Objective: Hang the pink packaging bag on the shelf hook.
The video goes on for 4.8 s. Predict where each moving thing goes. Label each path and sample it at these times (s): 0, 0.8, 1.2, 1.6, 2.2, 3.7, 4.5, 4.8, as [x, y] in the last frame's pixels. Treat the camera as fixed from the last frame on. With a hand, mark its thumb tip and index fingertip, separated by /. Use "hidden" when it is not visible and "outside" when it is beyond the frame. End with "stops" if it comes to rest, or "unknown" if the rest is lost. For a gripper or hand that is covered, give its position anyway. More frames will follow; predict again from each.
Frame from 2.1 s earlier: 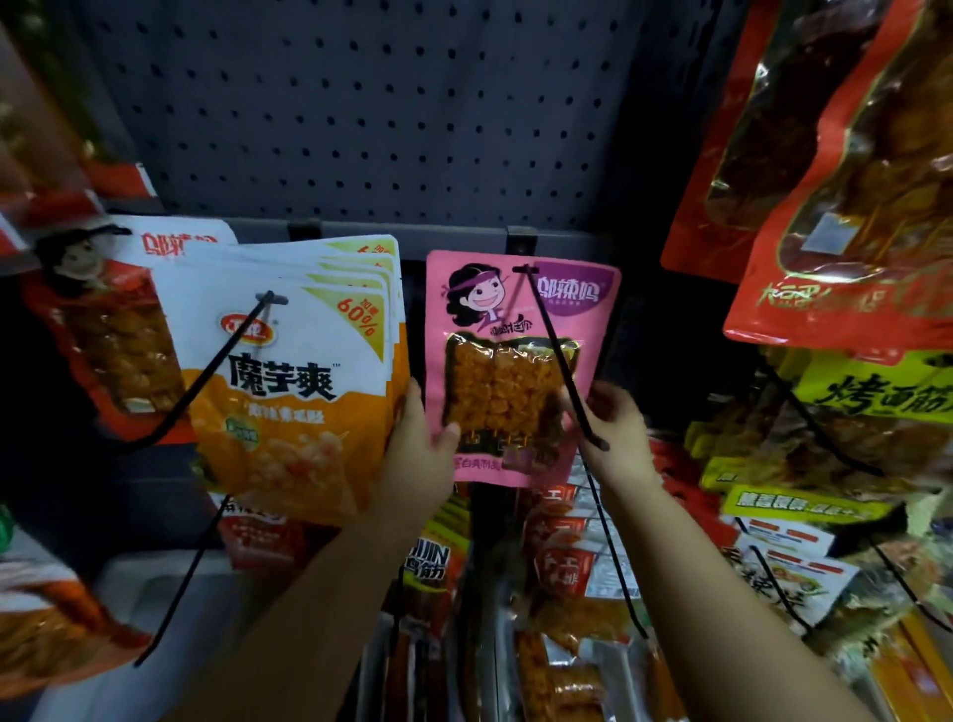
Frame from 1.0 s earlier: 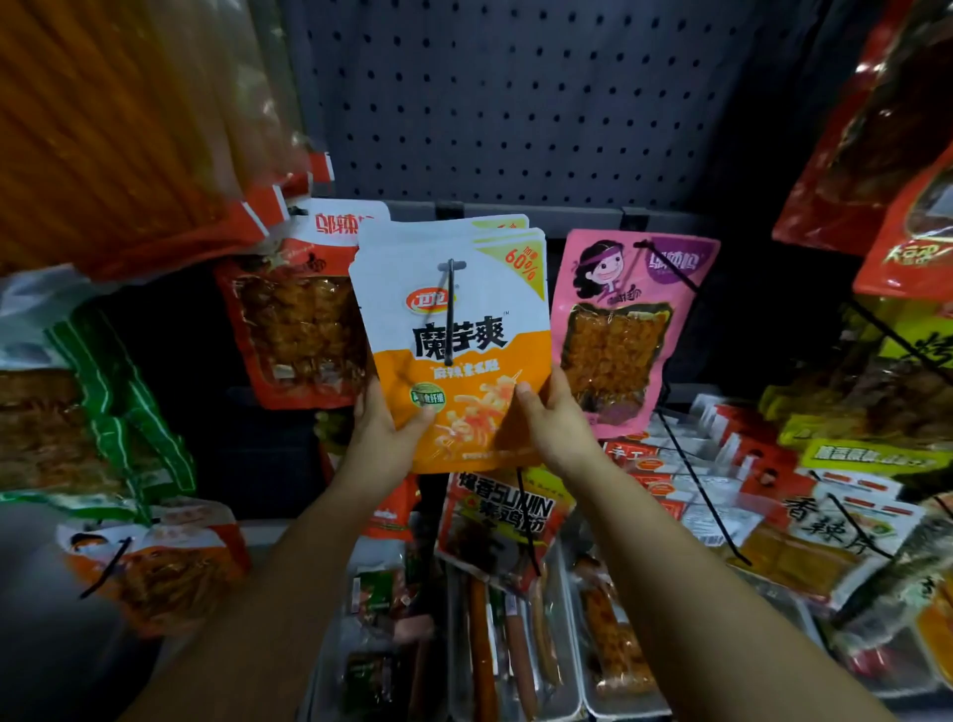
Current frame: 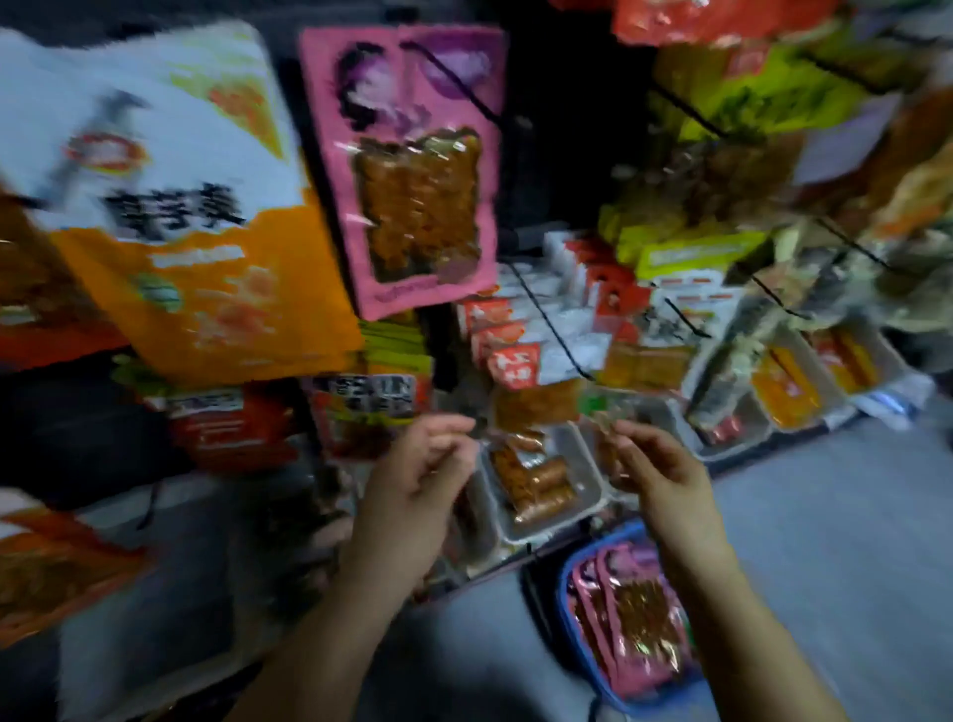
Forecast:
pink snack bag: [599, 618] [599, 618] [593, 602] [606, 586] [551, 455] [443, 262] [418, 169] [419, 160]
pink snack bag: [645, 613] [645, 613] [633, 606] [671, 601] [692, 478] [628, 325] [580, 293] [579, 299]
left hand: [480, 445]/[482, 428] [600, 617]/[598, 612] [599, 591]/[604, 598] [605, 569]/[610, 574] [539, 400]/[541, 393] [414, 172]/[428, 188] [364, 114]/[359, 127] [367, 186]/[369, 197]
right hand: [611, 443]/[603, 430] [673, 610]/[676, 615] [653, 592]/[663, 589] [689, 590]/[684, 584] [725, 431]/[725, 432] [674, 237]/[655, 255] [622, 218]/[614, 251] [617, 220]/[606, 245]

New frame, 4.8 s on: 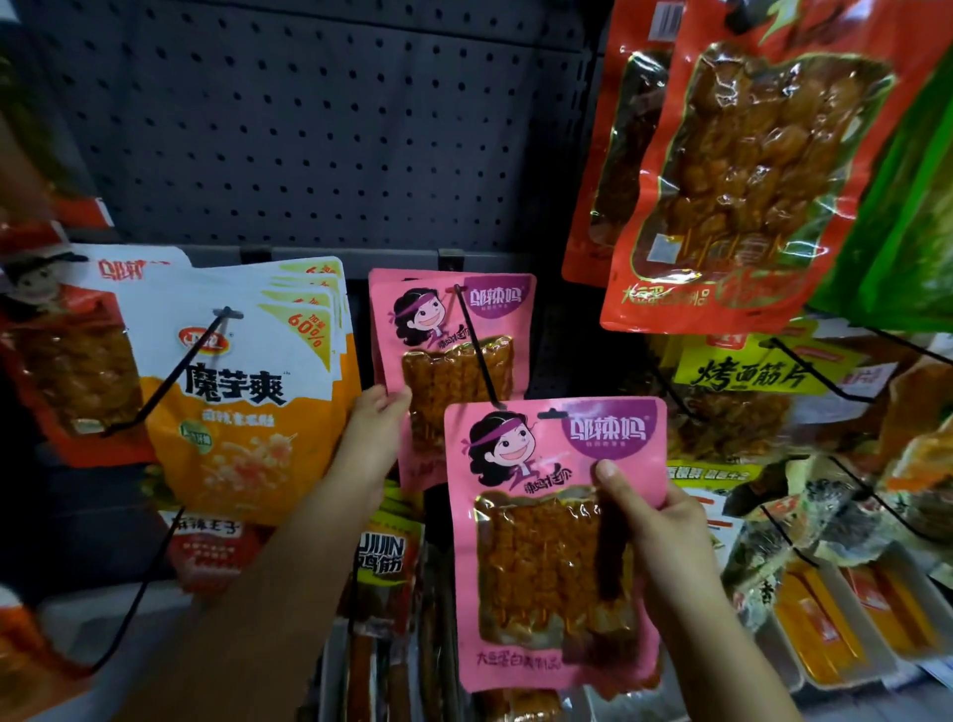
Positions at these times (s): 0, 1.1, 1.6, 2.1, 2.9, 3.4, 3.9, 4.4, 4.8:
pink snack bag: [453, 369] [453, 334] [453, 334] [453, 334] [453, 334] hidden hidden hidden hidden
pink snack bag: [555, 543] [500, 586] [472, 482] [463, 393] [459, 378] [461, 343] stops
left hand: [406, 383]/[407, 385] [414, 435]/[431, 430] [404, 436]/[407, 433] [406, 363]/[372, 353] [411, 391]/[377, 373] [450, 514]/[438, 478] outside outside outside
right hand: [603, 472]/[595, 484] [567, 461]/[546, 464] [535, 446]/[534, 442] [521, 366]/[523, 380] [508, 394]/[506, 390] [563, 492]/[568, 461] outside outside outside

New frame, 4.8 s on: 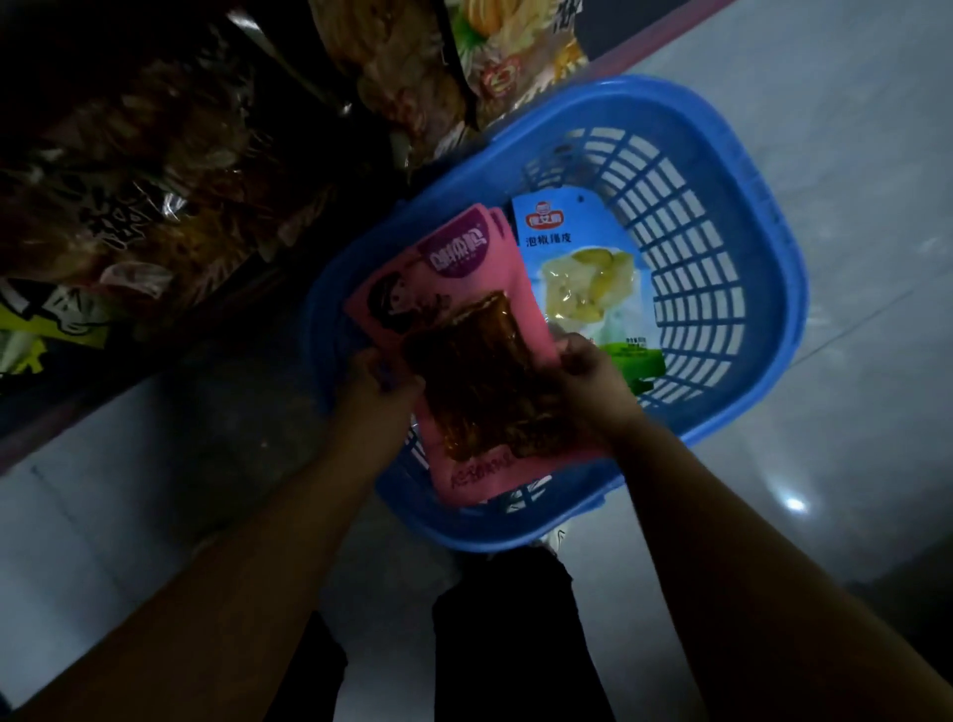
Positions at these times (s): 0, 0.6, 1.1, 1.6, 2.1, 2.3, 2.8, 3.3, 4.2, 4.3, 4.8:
pink snack bag: [474, 365] [511, 377] [339, 511] hidden hidden hidden hidden hidden hidden hidden hidden
pink snack bag: [509, 246] [624, 470] [631, 404] hidden hidden hidden hidden hidden hidden hidden hidden
left hand: [419, 375]/[391, 347] [453, 386]/[466, 378] [273, 487]/[277, 467] unknown
right hand: [536, 366]/[546, 368] [583, 362]/[573, 375] [632, 421]/[620, 392] unknown

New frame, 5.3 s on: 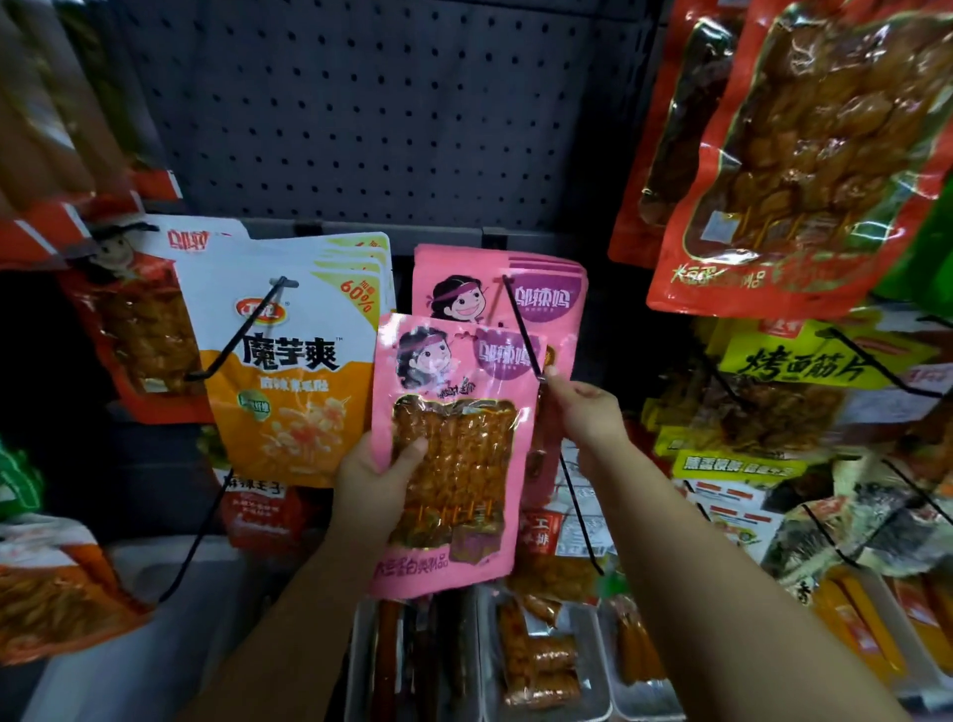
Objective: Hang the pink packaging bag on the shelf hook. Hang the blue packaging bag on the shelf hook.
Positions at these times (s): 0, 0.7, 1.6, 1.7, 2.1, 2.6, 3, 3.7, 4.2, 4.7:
pink snack bag: [453, 454] [500, 555] [509, 502] [505, 483] [497, 407] [489, 377] [496, 371] [485, 387] stops
pink snack bag: [524, 350] [498, 315] [498, 315] [498, 315] [498, 315] hidden hidden hidden hidden hidden
left hand: [424, 437]/[419, 433] [456, 597]/[452, 556] [472, 512]/[469, 505] [467, 487]/[462, 480] [456, 394]/[444, 392] [459, 393]/[399, 355] [452, 394]/[406, 364] [438, 494]/[417, 453] outside outside
right hand: [543, 367]/[543, 393] [591, 440]/[571, 442] [592, 370]/[577, 384] [586, 370]/[574, 381] [559, 395]/[560, 412] [543, 363]/[560, 375] [543, 396]/[543, 389] [544, 462]/[565, 431] outside outside

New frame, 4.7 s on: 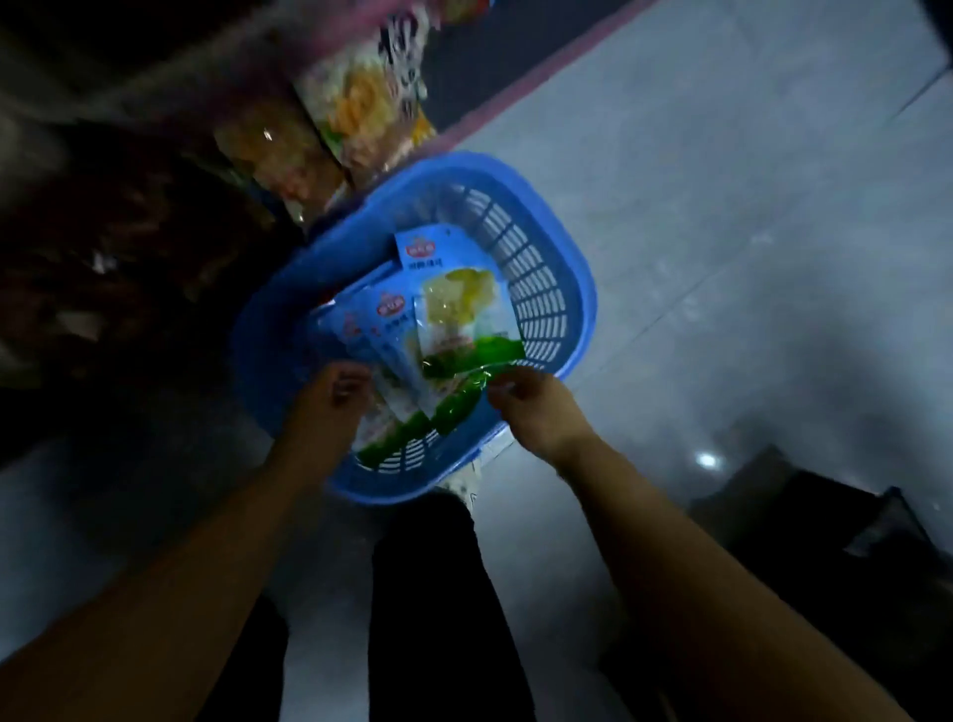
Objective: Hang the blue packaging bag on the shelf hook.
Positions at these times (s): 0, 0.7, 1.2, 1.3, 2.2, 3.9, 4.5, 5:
blue snack bag: [405, 350] [401, 341] [372, 343] [352, 355] hidden hidden hidden hidden
blue snack bag: [457, 302] [452, 308] [440, 320] [434, 339] hidden hidden hidden hidden
left hand: [365, 390]/[372, 380] [387, 317]/[386, 316] [375, 322]/[381, 319] [357, 332]/[362, 325] unknown
right hand: [488, 390]/[484, 390] [461, 306]/[489, 306] [446, 314]/[454, 309] [458, 313]/[453, 316] unknown

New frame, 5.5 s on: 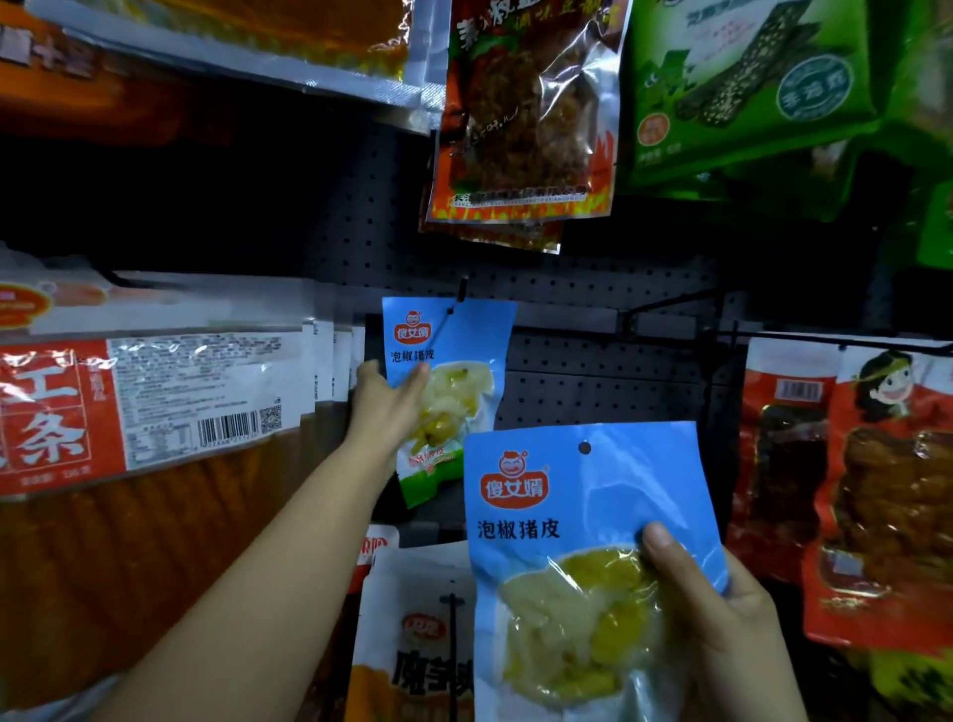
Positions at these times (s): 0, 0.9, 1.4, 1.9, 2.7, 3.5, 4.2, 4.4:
blue snack bag: [588, 584] [464, 474] [447, 474] [460, 413] [452, 391] [453, 399] hidden hidden
left hand: [425, 362]/[402, 361] [401, 322]/[374, 294] [401, 329]/[380, 317] [421, 349]/[385, 324] [423, 412]/[392, 373] [433, 457]/[375, 413] outside outside
right hand: [650, 537]/[632, 501] [564, 358]/[558, 420] [529, 373]/[512, 419] [509, 378]/[505, 402] [485, 386]/[485, 406] [540, 453]/[557, 455] outside outside

